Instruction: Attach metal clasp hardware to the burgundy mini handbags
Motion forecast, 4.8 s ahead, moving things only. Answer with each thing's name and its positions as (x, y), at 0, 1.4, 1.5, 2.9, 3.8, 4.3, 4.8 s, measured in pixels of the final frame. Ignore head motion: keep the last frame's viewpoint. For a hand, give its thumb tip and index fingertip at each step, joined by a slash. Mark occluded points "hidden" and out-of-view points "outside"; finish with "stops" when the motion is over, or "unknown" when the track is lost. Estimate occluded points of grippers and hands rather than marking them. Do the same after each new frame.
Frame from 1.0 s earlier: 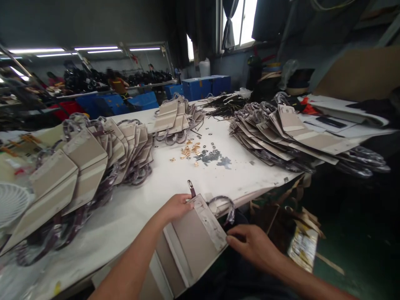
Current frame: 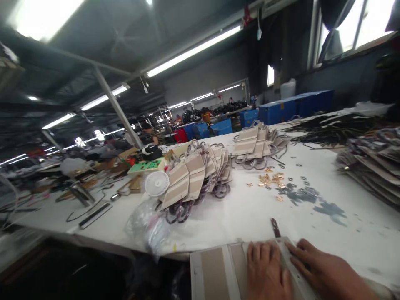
burgundy handbag panel with beige lining: (250, 275) (257, 268) (256, 267) (247, 273) (258, 251) (261, 249) (264, 248)
square silver backing plate: hidden (300, 199) (299, 198) (283, 234) hidden hidden hidden
left hand: (293, 274)/(284, 246) (280, 255)/(281, 238) (280, 255)/(281, 239) (284, 251)/(284, 236) (274, 238)/(281, 235) unknown
right hand: (297, 258)/(286, 248) (301, 201)/(300, 202) (301, 200)/(300, 201) (291, 241)/(283, 238) (280, 196)/(279, 190) (268, 181)/(269, 180) (271, 181)/(269, 183)

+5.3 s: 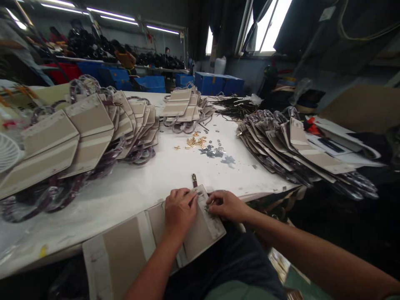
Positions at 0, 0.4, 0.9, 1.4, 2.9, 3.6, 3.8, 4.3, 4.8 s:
stubby hand pressing tool: hidden hidden hidden hidden (206, 184) (200, 185) (196, 184) (187, 188) (196, 182)
small slotted metal washer: (208, 203) (204, 204) (203, 203) (204, 202) hidden hidden hidden hidden (198, 195)
left hand: (195, 196)/(197, 193) (196, 198)/(198, 193) (196, 198)/(197, 193) (196, 198)/(198, 194) (197, 197)/(198, 194) (193, 190)/(187, 196) (192, 191)/(186, 197) (190, 190)/(185, 194) (193, 191)/(186, 196)
right hand: (210, 210)/(207, 206) (208, 209)/(204, 207) (206, 208)/(204, 206) (208, 210)/(204, 208) (212, 159)/(215, 171) (192, 171)/(200, 184) (182, 170)/(195, 184) (176, 180)/(189, 190) (188, 168)/(197, 184)

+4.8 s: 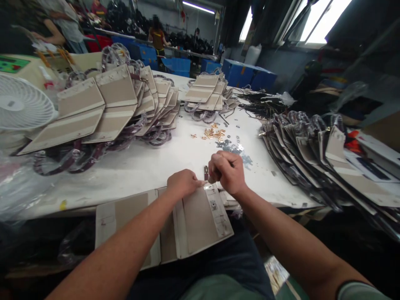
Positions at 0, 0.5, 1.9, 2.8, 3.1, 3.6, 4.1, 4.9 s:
stubby hand pressing tool: (214, 175) (215, 180) (234, 199) (229, 194) (225, 198) (210, 209) (220, 198) (267, 236)
left hand: (204, 182)/(196, 186) (204, 181)/(196, 184) (211, 237)/(221, 211) (214, 239)/(220, 210) (211, 237)/(220, 210) (209, 239)/(219, 212) (209, 241)/(218, 213) (207, 236)/(222, 213)
right hand: (209, 157)/(214, 176) (209, 163)/(214, 178) (239, 173)/(239, 187) (244, 169)/(243, 178) (226, 177)/(228, 191) (195, 192)/(208, 204) (218, 177)/(222, 195) (264, 224)/(265, 247)

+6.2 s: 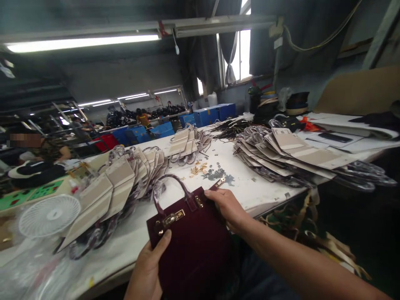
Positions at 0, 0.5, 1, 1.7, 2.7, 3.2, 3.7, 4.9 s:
burgundy handbag panel with beige lining: (191, 246) (197, 238) (204, 233) (206, 239) hidden hidden (210, 250) (209, 235)
left hand: (177, 232)/(173, 219) (172, 225)/(181, 219) (184, 216)/(186, 220) (188, 236)/(196, 225) unknown
right hand: (204, 191)/(208, 203) (211, 197)/(213, 207) (213, 196)/(218, 205) unknown

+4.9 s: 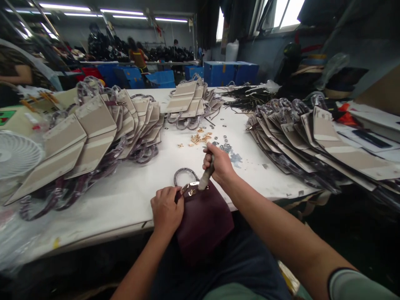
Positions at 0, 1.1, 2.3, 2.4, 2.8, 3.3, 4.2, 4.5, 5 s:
burgundy handbag panel with beige lining: (201, 221) (199, 218) (198, 235) (198, 237) hidden outside (218, 240) (232, 235) (232, 234)
stubby hand pressing tool: (206, 176) (181, 180) hidden hidden hidden hidden hidden hidden hidden
square silver backing plate: hidden hidden hidden hidden hidden outside (189, 222) (200, 224) (202, 215)
left hand: (179, 194)/(181, 189) (179, 192)/(180, 189) (162, 209)/(170, 203) (166, 216)/(172, 208) unknown
right hand: (207, 141)/(206, 151) (162, 162)/(165, 167) (184, 248)/(183, 234) (184, 255)/(184, 238) unknown

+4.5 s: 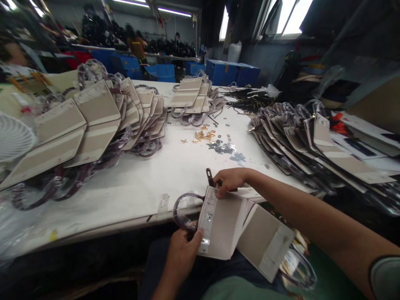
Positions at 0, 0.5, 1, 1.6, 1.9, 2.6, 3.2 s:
burgundy handbag panel with beige lining: (241, 229) (241, 229) (241, 232) (241, 237) (241, 240) (241, 234) (240, 230)
stubby hand pressing tool: hidden hidden (224, 204) (210, 206) (203, 211) (225, 204) hidden
square silver backing plate: (209, 218) (210, 210) (211, 209) hidden hidden hidden (209, 212)
left hand: (205, 229)/(204, 226) (206, 213)/(204, 211) (208, 210)/(207, 211) (207, 211)/(207, 212) (207, 213)/(207, 213) (208, 214)/(207, 214) (198, 227)/(193, 219)
right hand: (219, 199)/(218, 194) (216, 173)/(221, 175) (236, 176)/(236, 191) (196, 185)/(210, 200) (185, 186)/(200, 197) (218, 182)/(225, 200) (218, 194)/(216, 194)

